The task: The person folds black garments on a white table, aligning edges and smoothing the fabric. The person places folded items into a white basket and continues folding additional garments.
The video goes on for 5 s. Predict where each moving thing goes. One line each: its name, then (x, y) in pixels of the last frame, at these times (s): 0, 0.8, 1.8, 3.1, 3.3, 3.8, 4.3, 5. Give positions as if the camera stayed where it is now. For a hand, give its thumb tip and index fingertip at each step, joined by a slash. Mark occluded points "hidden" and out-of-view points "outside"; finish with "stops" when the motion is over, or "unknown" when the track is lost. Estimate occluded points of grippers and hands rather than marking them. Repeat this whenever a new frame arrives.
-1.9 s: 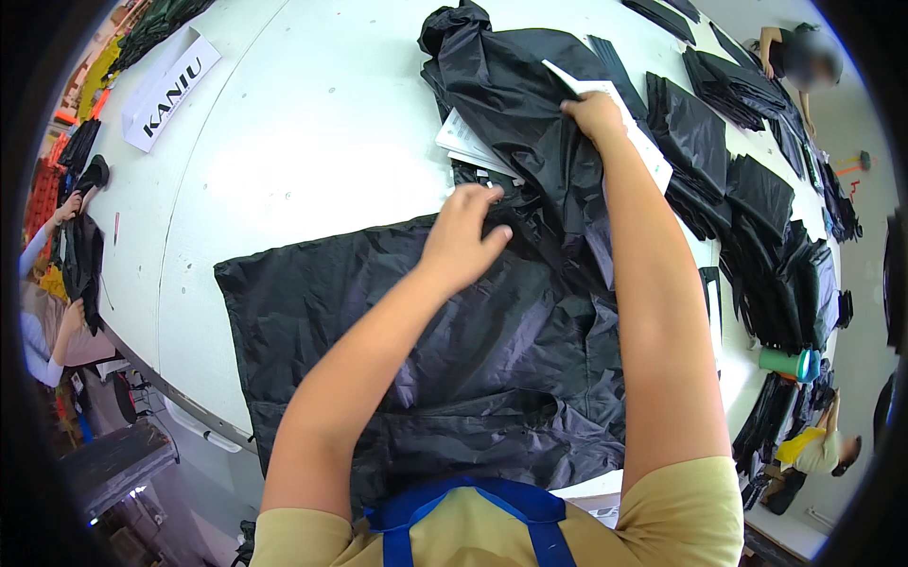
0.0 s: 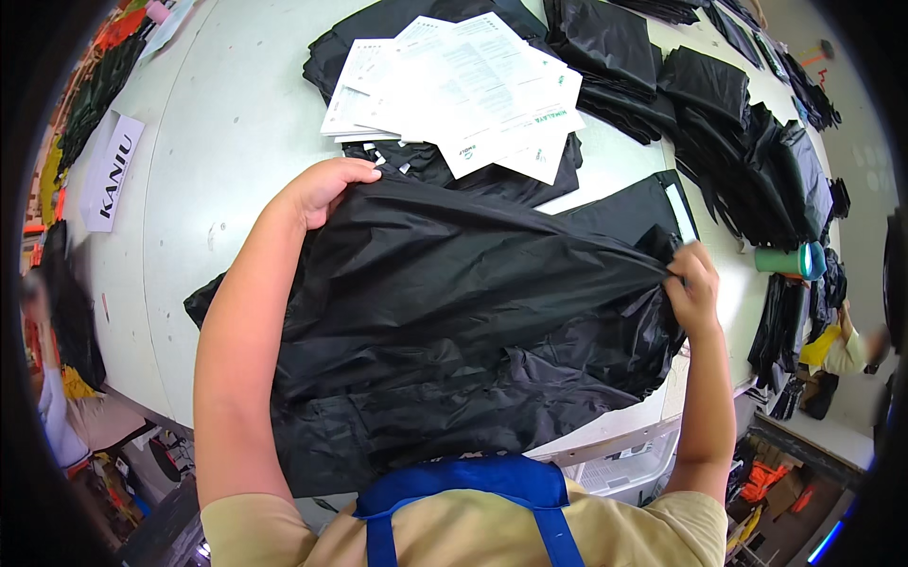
black nylon jacket: (461, 326) (381, 340) (387, 449) (455, 483) (440, 483) stops
small metal thread snips: hidden (684, 360) (684, 360) (533, 537) (529, 535) (517, 529) (514, 536) (561, 513)
left hand: (376, 172)/(385, 177) (214, 322)/(206, 311) (396, 506)/(400, 485) (467, 531)/(497, 503) (460, 535)/(493, 511) (465, 540)/(494, 514) (465, 538)/(492, 509) (457, 534)/(456, 519)
right hand: (665, 281)/(676, 277) (430, 273)/(425, 226) (463, 475)/(460, 463) (510, 522)/(513, 528) (512, 546)/(523, 527) (515, 529)/(526, 526) (514, 532)/(526, 527) (517, 519)/(519, 497)

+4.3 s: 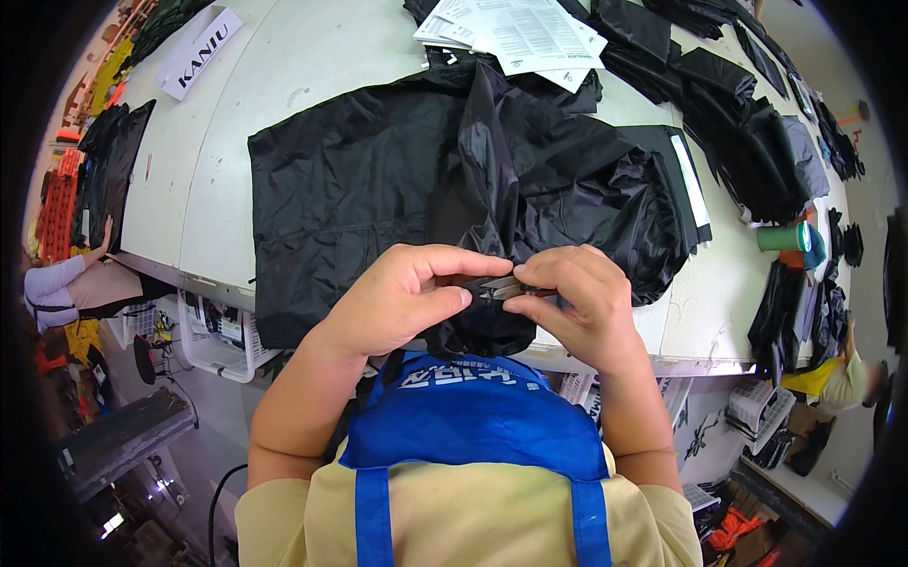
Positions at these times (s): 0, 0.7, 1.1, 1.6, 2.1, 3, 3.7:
black nylon jacket: (461, 194) (457, 195) (456, 196) (451, 192) (449, 195) (427, 199) (398, 196)
small metal thread snips: (516, 288) (568, 261) (535, 327) (540, 292) (638, 306) (695, 314) (695, 314)
left hand: (458, 303)/(496, 270) (453, 288)/(459, 255) (464, 291)/(464, 261) (469, 294)/(463, 259) (460, 300)/(457, 259) (321, 251)/(318, 231) (280, 181)/(277, 177)
right hand: (514, 304)/(531, 280) (521, 283)/(526, 260) (508, 298)/(506, 287) (530, 311)/(552, 281) (669, 248)/(673, 245) (398, 284)/(399, 239) (478, 88)/(478, 71)

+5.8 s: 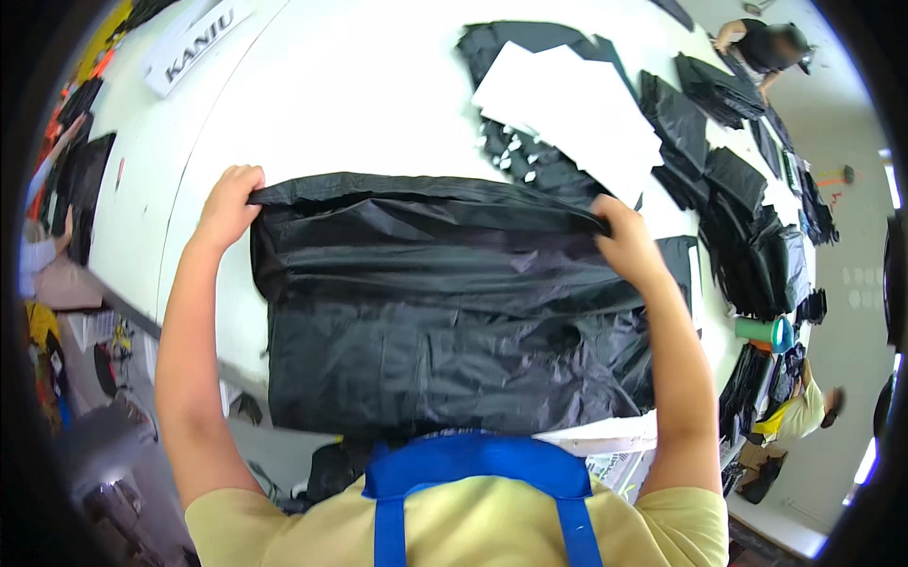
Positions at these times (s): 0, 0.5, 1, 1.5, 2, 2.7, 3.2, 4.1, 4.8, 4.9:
black nylon jacket: (461, 298) (472, 382) (494, 382) (482, 367) (475, 322) (455, 310) (455, 303) (420, 291) (357, 292) (359, 290)
left hand: (252, 211)/(254, 197) (330, 416)/(310, 382) (351, 422)/(340, 379) (272, 289)/(271, 266) (396, 355)/(396, 335) (350, 313)/(335, 290) (284, 243)/(263, 235) (280, 200)/(274, 186) (329, 274)/(314, 252) (307, 277)/(292, 251)
right hand: (609, 244)/(603, 225) (558, 431)/(555, 426) (646, 343)/(639, 314) (633, 289)/(630, 272) (564, 372)/(563, 355) (558, 337)/(559, 306) (622, 326)/(618, 299) (546, 235)/(552, 201) (325, 250)/(329, 230) (332, 239)/(330, 229)

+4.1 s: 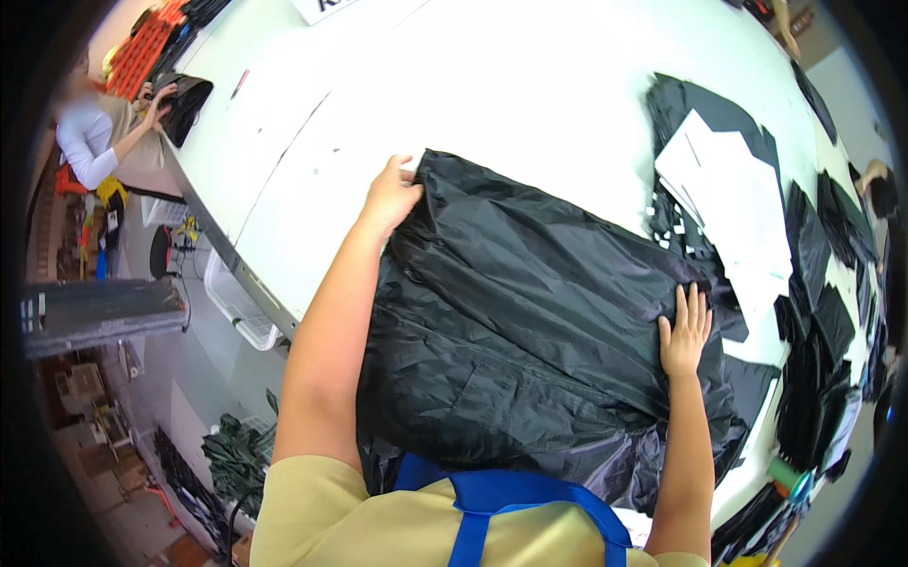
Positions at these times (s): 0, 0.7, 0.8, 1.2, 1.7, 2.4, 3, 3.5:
black nylon jacket: (532, 333) (489, 334) (492, 332) (500, 341) (535, 371) (564, 405) (587, 376) (590, 384)
left hand: (415, 183)/(412, 164) (463, 302)/(457, 274) (439, 297)/(433, 264) (461, 277)/(466, 247) (493, 307)/(497, 299) (510, 334)/(515, 322) (614, 411)/(626, 382) (527, 300)/(533, 285)
right hand: (664, 318)/(683, 288) (468, 274)/(477, 251) (480, 266)/(480, 252) (522, 267)/(509, 255) (551, 313)/(548, 287) (636, 341)/(632, 348) (686, 393)/(680, 400) (722, 477)/(720, 484)

